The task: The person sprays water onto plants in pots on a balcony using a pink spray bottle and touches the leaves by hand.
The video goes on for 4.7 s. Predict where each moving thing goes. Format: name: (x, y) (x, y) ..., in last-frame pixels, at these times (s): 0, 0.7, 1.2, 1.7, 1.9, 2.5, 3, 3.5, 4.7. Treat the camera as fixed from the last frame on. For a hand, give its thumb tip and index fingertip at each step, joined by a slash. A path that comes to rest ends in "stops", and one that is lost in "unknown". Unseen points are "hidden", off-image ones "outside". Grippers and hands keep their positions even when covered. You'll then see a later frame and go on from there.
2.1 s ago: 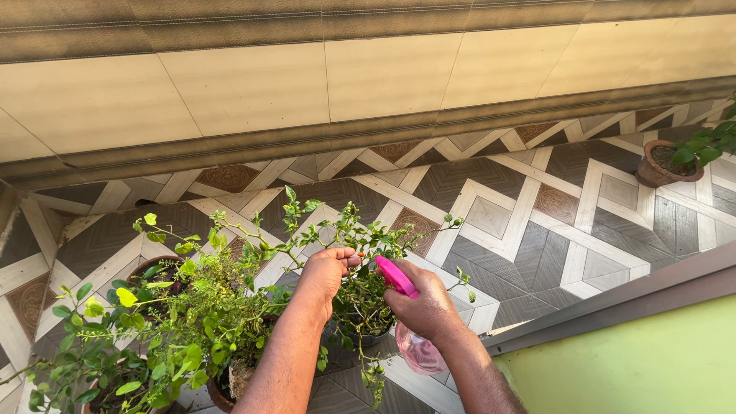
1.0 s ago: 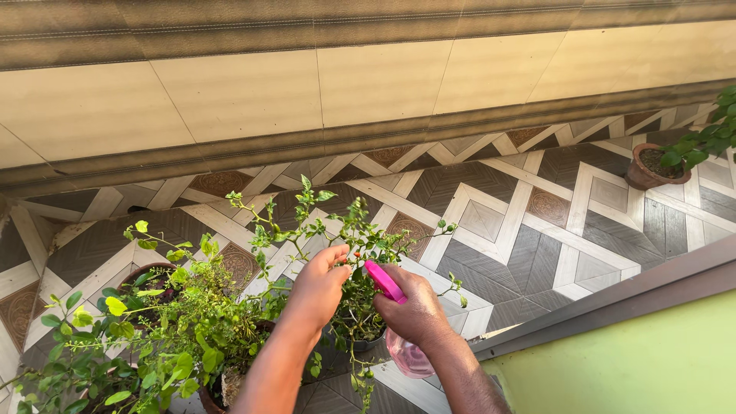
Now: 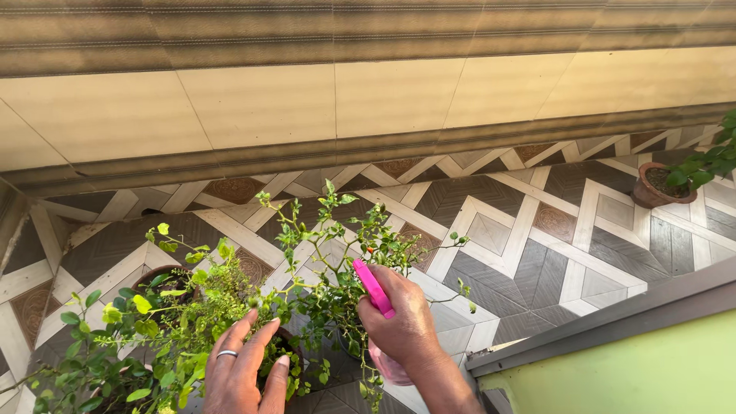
pink spray bottle: (384, 319) (371, 305) (377, 308) (380, 322) (395, 308) (420, 313) (409, 343) (393, 339) (344, 365)
left hand: (281, 362)/(275, 319) (291, 361)/(289, 318) (294, 354)/(283, 314) (281, 340)/(274, 306) (280, 342)/(273, 308) (283, 342)/(273, 307) stops
right hand: (367, 298)/(364, 275) (350, 275)/(346, 268) (350, 289)/(342, 273) (353, 303)/(347, 291) (369, 286)/(363, 272) (388, 285)/(387, 278) (370, 330)/(366, 315) (355, 327)/(358, 312) (318, 346)/(328, 339)

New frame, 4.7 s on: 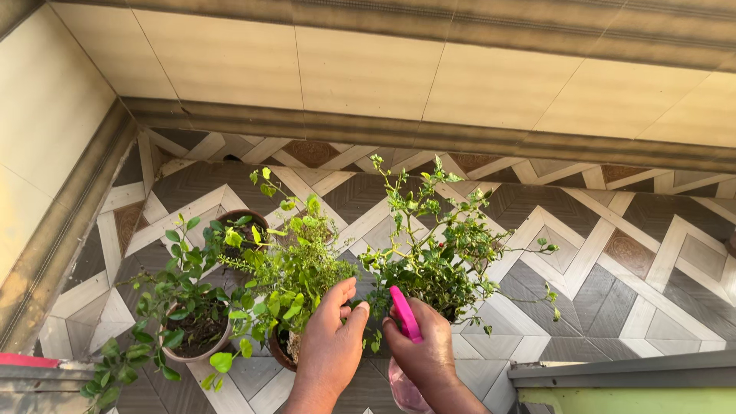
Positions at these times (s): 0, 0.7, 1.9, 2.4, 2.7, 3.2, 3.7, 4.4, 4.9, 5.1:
pink spray bottle: (409, 343) (404, 344) (359, 358) (363, 367) (366, 365) (390, 340) (366, 356) (337, 380) (344, 359) (363, 345)
left hand: (364, 307)/(352, 281) (363, 310)/(350, 284) (238, 282)/(245, 271) (234, 280)/(241, 271) (233, 279)/(241, 270) (236, 274)/(242, 264) (221, 286)/(227, 275) (217, 274)/(262, 292) (229, 268)/(251, 260) (225, 267)/(249, 261)
right hand: (387, 319)/(398, 315) (385, 318)/(394, 319) (335, 355)/(343, 344) (336, 372)/(344, 361) (340, 370)/(352, 361) (364, 330)/(368, 323) (343, 370)/(353, 363) (313, 389)/(325, 372) (321, 359)/(323, 344) (339, 338)/(356, 336)

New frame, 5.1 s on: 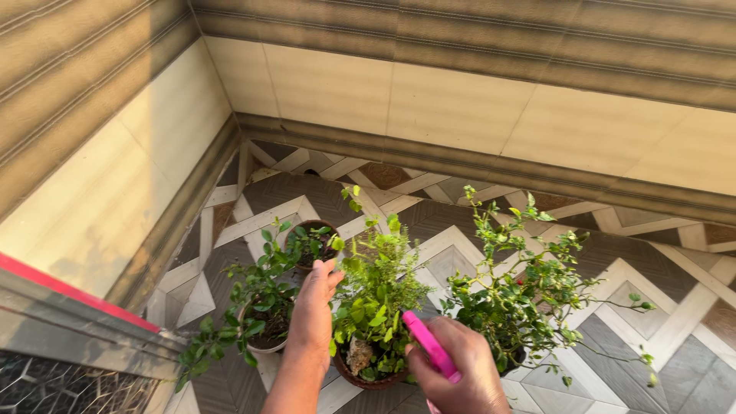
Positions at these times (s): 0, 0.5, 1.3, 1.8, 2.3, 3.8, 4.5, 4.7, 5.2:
pink spray bottle: (437, 360) (456, 355) (446, 356) (443, 359) (440, 361) (440, 371) stops
left hand: (316, 264)/(331, 262) (311, 259)/(324, 257) (333, 264)/(327, 256) (334, 263)/(326, 256) (334, 266)/(326, 257) (326, 266)/(323, 255) stops
right hand: (413, 349)/(431, 350) (433, 350)/(443, 340) (426, 353)/(439, 348) (423, 356)/(435, 351) (423, 359)/(438, 355) (418, 367)/(423, 351) stops

